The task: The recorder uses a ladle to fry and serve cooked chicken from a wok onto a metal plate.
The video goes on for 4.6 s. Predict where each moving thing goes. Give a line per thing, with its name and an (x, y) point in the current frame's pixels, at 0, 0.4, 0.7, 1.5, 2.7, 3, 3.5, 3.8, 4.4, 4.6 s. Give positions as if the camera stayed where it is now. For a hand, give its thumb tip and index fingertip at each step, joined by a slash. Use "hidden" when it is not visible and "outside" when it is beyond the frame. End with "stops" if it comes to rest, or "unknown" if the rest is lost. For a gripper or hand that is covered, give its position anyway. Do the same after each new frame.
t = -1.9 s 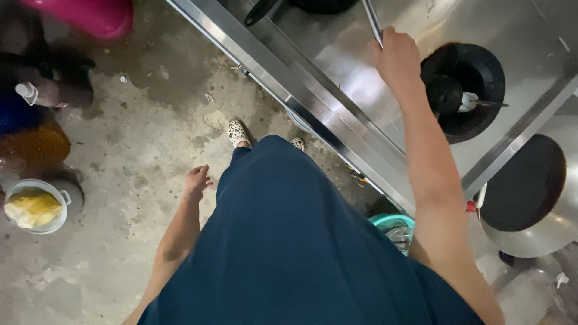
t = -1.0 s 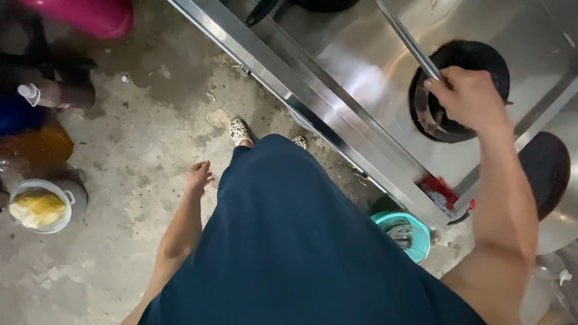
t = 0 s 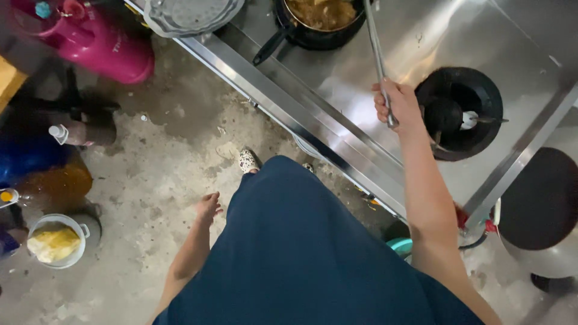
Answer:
long-handled steel ladle: (376, 50) (366, 71) (365, 67) (388, 71) (410, 58) (402, 45) (388, 69) (364, 66) (406, 78) (384, 77)
left hand: (219, 191)/(219, 193) (236, 114)/(225, 95) (270, 72)/(259, 45) (274, 77)/(270, 64) (228, 161)/(220, 153) (227, 169)/(219, 164) (214, 198)/(213, 199) (212, 190)/(210, 189) stops
right hand: (387, 79)/(376, 89) (381, 105)/(375, 113) (372, 100)/(372, 111) (401, 114)/(413, 114) (414, 81)/(423, 94) (400, 52)/(410, 69) (395, 72)/(384, 87) (369, 81)/(367, 94) (422, 101)/(425, 110) (407, 109)/(414, 120)

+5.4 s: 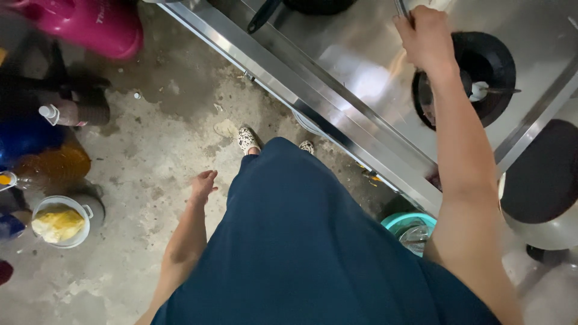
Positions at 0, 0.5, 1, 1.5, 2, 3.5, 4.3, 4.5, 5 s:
long-handled steel ladle: (401, 9) (366, 9) (426, 24) (383, 7) (400, 33) (377, 33) (422, 44) (411, 37) (415, 7)
left hand: (216, 171)/(214, 171) (217, 172)/(216, 172) (216, 167)/(214, 167) (222, 172)/(221, 172) (220, 171)/(218, 171) (220, 174)/(218, 174) (226, 168)/(224, 168) (224, 176)/(222, 177) (233, 217)/(233, 217)
right hand: (398, 19)/(411, 32) (376, 34)/(390, 28) (430, 57)/(447, 53) (382, 26)/(397, 31) (411, 68)/(426, 68) (385, 31)/(372, 47) (435, 78)/(431, 88) (433, 75)/(430, 86) (422, 37)/(429, 47)

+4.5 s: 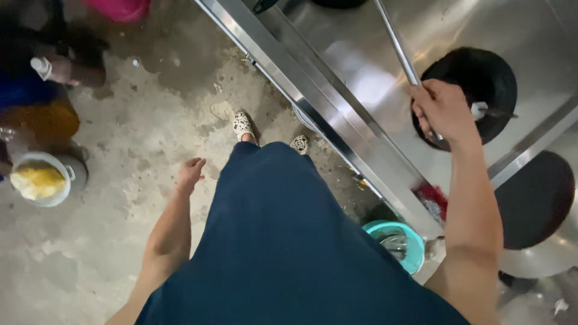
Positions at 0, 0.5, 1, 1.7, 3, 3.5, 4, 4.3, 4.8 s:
long-handled steel ladle: (397, 45) (408, 14) (366, 21) (390, 21) (378, 65) (399, 42) (394, 37) (399, 29) (380, 36)
left hand: (204, 160)/(202, 160) (209, 201)/(209, 201) (205, 212)/(206, 212) (192, 227)/(195, 227) (193, 211)/(195, 210) (193, 179)/(194, 177) (203, 216)/(205, 217) (211, 219)/(214, 221) (203, 209)/(206, 210)
right hand: (413, 87)/(411, 98) (410, 46)/(417, 58) (387, 77)/(389, 85) (377, 39)/(378, 52) (388, 105)/(400, 109) (392, 82)/(397, 82) (400, 88)/(402, 94) (411, 70)/(417, 79) (395, 75)/(401, 81)

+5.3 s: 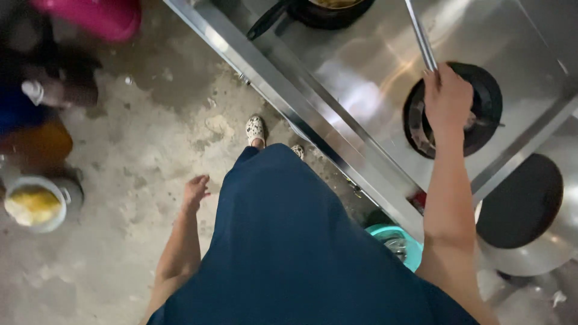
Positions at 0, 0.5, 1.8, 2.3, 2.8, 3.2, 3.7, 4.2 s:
long-handled steel ladle: (420, 34) (421, 40) (424, 59) (425, 61) (450, 78) (425, 80) (398, 82) (377, 83)
left hand: (208, 176)/(207, 175) (238, 76)/(231, 63) (263, 114)/(273, 98) (261, 105)/(257, 104) (268, 45)/(256, 32) (270, 42)/(272, 42) (266, 41)/(268, 41) (265, 43)/(266, 43)
right hand: (428, 70)/(434, 73) (424, 63)/(434, 69) (435, 92)/(435, 106) (428, 77)/(438, 88) (455, 76)/(448, 95) (438, 89)/(427, 107) (414, 103)/(404, 119) (388, 110)/(378, 124)

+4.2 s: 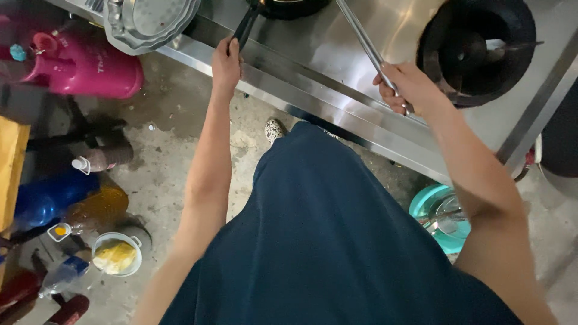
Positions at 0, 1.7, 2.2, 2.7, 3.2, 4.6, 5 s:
long-handled steel ladle: (363, 41) (343, 35) (347, 36) (378, 30) (410, 25) (418, 14) (360, 20)
right hand: (385, 66)/(379, 85) (374, 72)/(374, 90) (379, 67)/(369, 87) (400, 45)/(387, 65) (431, 26)/(407, 53) (435, 3)/(413, 43) (386, 27)/(371, 51)

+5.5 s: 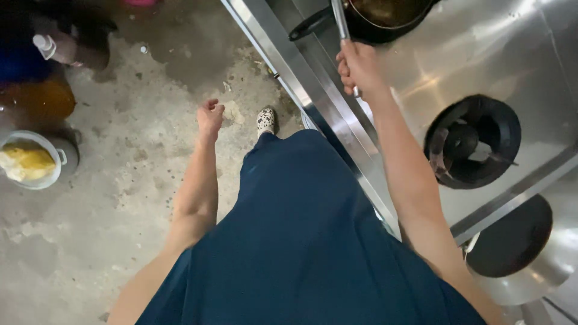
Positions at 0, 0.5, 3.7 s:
long-handled steel ladle: (341, 22) (357, 21) (371, 58)
right hand: (346, 39)/(340, 58) (363, 48)/(357, 66) (368, 99)/(353, 113)

